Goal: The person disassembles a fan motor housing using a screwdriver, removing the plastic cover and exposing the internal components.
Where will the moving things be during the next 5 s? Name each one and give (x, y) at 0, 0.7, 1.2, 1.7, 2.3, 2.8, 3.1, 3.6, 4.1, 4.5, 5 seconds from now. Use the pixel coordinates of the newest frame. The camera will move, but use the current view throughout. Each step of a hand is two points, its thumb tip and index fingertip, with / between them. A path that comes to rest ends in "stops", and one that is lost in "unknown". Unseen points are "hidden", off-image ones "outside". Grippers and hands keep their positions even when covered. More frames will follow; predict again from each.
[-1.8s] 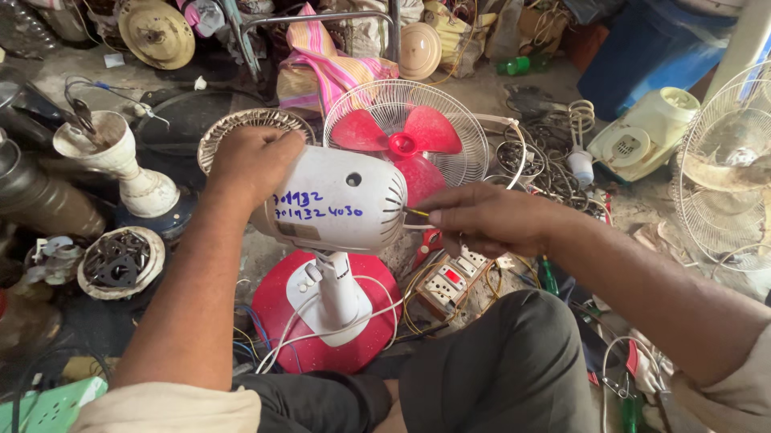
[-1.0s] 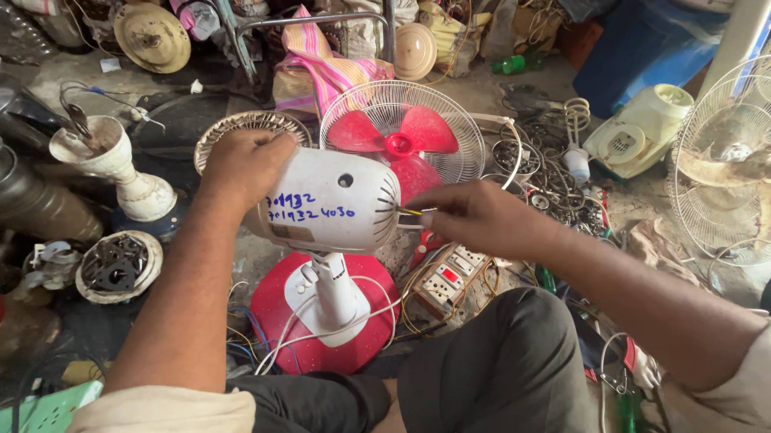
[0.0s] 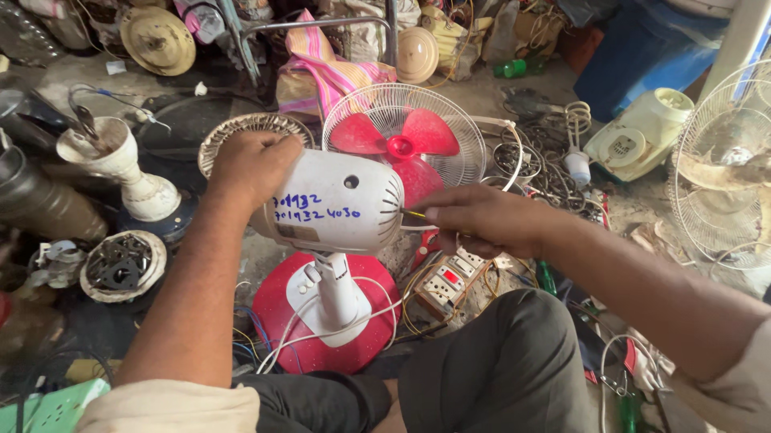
white table fan body with red base: (333, 220) (336, 220) (337, 221) (337, 221) (334, 219) (335, 220) (338, 221) (352, 214) stops
yellow screwdriver: (431, 218) (431, 216) (437, 219) (433, 218) (430, 216) (431, 211) (434, 219) (442, 213) (474, 203) (420, 255) (258, 411)
left hand: (297, 142)/(289, 155) (299, 142)/(293, 156) (302, 146)/(294, 162) (300, 146)/(295, 158) (299, 144)/(291, 158) (298, 142)/(291, 156) (301, 145)/(294, 158) (244, 83)/(205, 65) (380, 88)/(368, 71) (440, 194)/(441, 180) (228, 103)/(218, 95)
right hand: (431, 216)/(411, 222) (436, 228)/(422, 211) (436, 232)/(422, 208) (430, 214)/(417, 211) (434, 223)/(428, 218) (437, 220)/(433, 211) (432, 221)/(431, 227) (448, 221)/(439, 210) (478, 211)/(468, 202) (486, 211)/(484, 199) (229, 408)/(191, 329)

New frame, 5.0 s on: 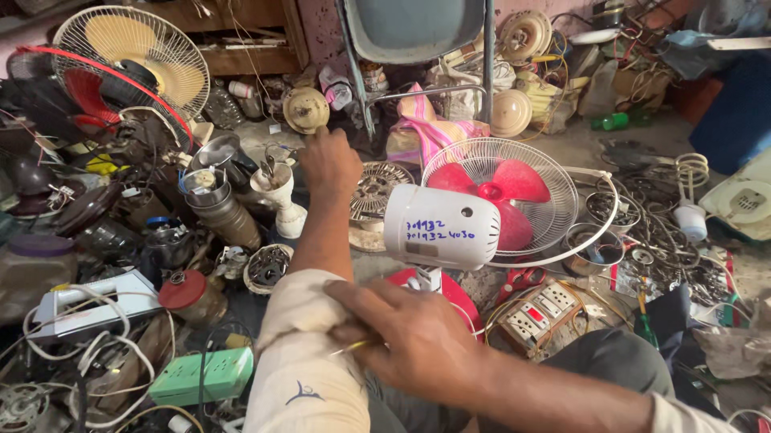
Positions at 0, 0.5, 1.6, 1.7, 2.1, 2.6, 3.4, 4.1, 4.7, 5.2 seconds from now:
white table fan body with red base: (438, 243) (438, 243) (438, 243) (438, 243) (438, 243) (438, 243) (425, 245) (416, 241) (409, 242) (410, 244)
yellow screwdriver: (358, 345) hidden outside outside outside (616, 384) (538, 257) (527, 246) (519, 255) (521, 256)
left hand: (346, 150)/(340, 145) (238, 124)/(246, 130) outside outside/(652, 424) outside (501, 346)/(507, 341) (422, 179)/(417, 179) (508, 247)/(488, 192) (486, 245)/(482, 203) (487, 249)/(480, 207)
right hand: (340, 341)/(325, 283) (417, 358)/(400, 346) (697, 105)/(698, 109) (714, 90)/(714, 94) (768, 55)/(763, 67) (567, 305)/(553, 279) (529, 262)/(520, 244) (525, 249)/(511, 238) (513, 257)/(498, 247) (513, 264)/(497, 244)

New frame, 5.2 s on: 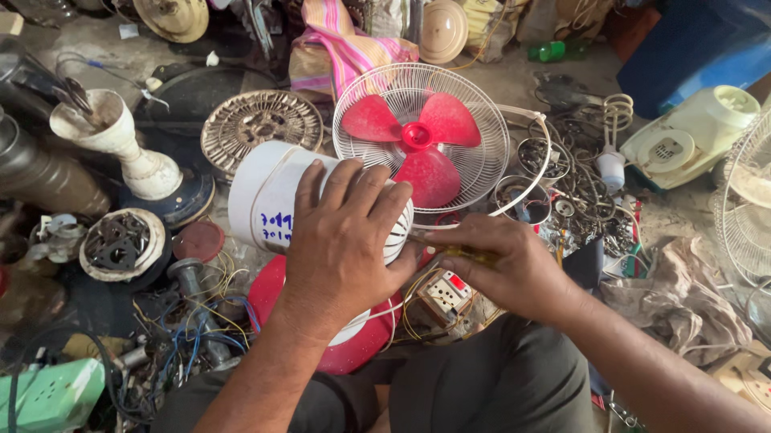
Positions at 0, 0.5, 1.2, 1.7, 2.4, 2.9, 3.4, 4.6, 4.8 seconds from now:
white table fan body with red base: (319, 220) (318, 222) (320, 221) (270, 203) (150, 234) (161, 241) (175, 225) (304, 214) (302, 205)
yellow screwdriver: (458, 250) (456, 250) (462, 249) (457, 230) (292, 243) (267, 240) (254, 213) (422, 223) (417, 214)
left hand: (414, 247)/(405, 189) (417, 245)/(405, 190) (420, 247)/(407, 190) (336, 224)/(319, 151) (174, 256)/(122, 173) (183, 257)/(133, 174) (201, 228)/(153, 151) (402, 219)/(385, 167) (397, 216)/(386, 170)
right hand: (447, 260)/(428, 232) (449, 267)/(432, 238) (445, 258)/(427, 231) (459, 245)/(455, 215) (302, 264)/(289, 228) (279, 263)/(267, 226) (285, 248)/(263, 211) (421, 231)/(415, 217) (423, 217)/(419, 224)

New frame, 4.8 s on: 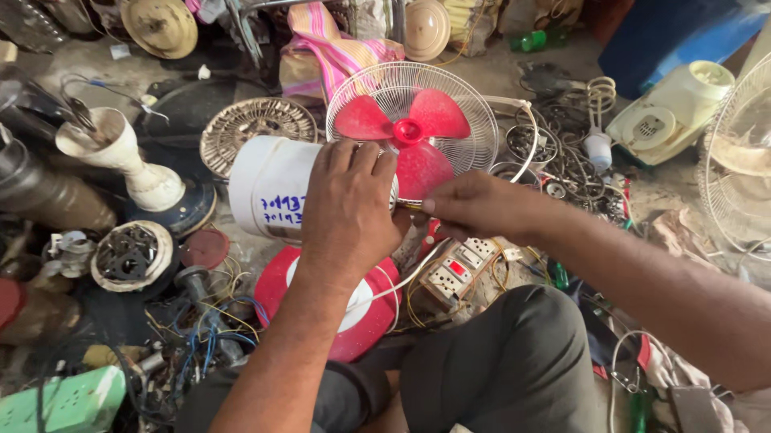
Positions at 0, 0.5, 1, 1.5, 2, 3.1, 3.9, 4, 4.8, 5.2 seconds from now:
left hand: (404, 208)/(392, 165) (397, 198)/(403, 190) (400, 188)/(402, 184) (398, 197)/(399, 190) (401, 201)/(405, 191) (398, 203)/(406, 193) (405, 201)/(409, 192) (403, 195)/(408, 190) (408, 212)/(407, 196) (406, 211)/(407, 196)
right hand: (428, 208)/(424, 216) (431, 216)/(417, 205) (429, 220)/(431, 202) (426, 217)/(425, 214) (434, 204)/(437, 222) (427, 217)/(416, 203) (433, 213)/(424, 212) (438, 220)/(429, 205) (432, 213)/(442, 239) (434, 216)/(437, 230)

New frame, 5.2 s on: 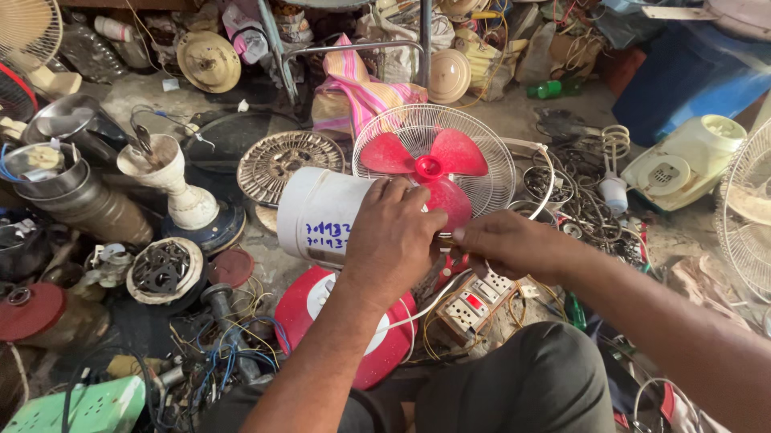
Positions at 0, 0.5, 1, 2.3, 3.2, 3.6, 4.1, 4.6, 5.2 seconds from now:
white table fan body with red base: (358, 235) (358, 232) (353, 234) (353, 233) (352, 234) (350, 235) (348, 237) (345, 237) (339, 240)
left hand: (435, 239)/(437, 226) (437, 236)/(438, 224) (431, 237)/(430, 226) (432, 239)/(433, 224) (429, 239)/(431, 229) (429, 245)/(432, 229) (426, 242)/(429, 230) (424, 244)/(427, 232) (422, 247)/(425, 232)
right hand: (458, 246)/(460, 259) (458, 248)/(457, 262) (455, 250)/(448, 249) (454, 237)/(449, 260) (454, 246)/(452, 269) (448, 249)/(454, 267) (449, 250)/(451, 261) (447, 255)/(454, 262) (445, 266)/(453, 248)

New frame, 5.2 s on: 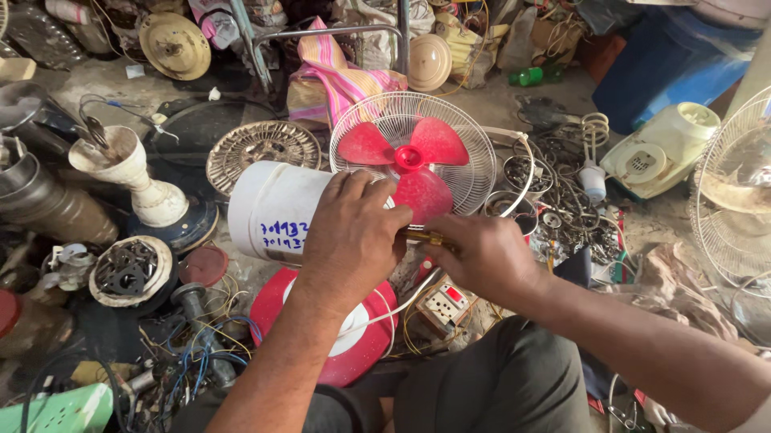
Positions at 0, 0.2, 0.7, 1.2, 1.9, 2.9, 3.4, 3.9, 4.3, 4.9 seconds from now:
white table fan body with red base: (313, 230) (317, 230) (312, 229) (315, 224) (314, 225) (330, 220) (292, 241) (216, 260) (215, 263) (230, 251)
yellow screwdriver: (431, 238) (424, 236) (422, 239) (422, 228) (421, 238) (463, 245) (397, 264) (324, 269) (301, 268) (308, 246)
left hand: (399, 234)/(402, 219) (400, 238)/(402, 221) (399, 234)/(400, 218) (400, 231)/(400, 212) (400, 232)/(400, 215) (392, 243)/(393, 196) (317, 258)/(295, 189) (241, 274)/(199, 208) (242, 277)/(203, 213) (273, 249)/(242, 197)
right hand: (424, 253)/(432, 234) (427, 237)/(427, 260) (425, 239)/(430, 253) (428, 229)/(427, 241) (421, 238)/(417, 257) (459, 259)/(455, 235) (405, 282)/(396, 251) (335, 287)/(327, 254) (310, 294)/(304, 262) (320, 270)/(324, 253)

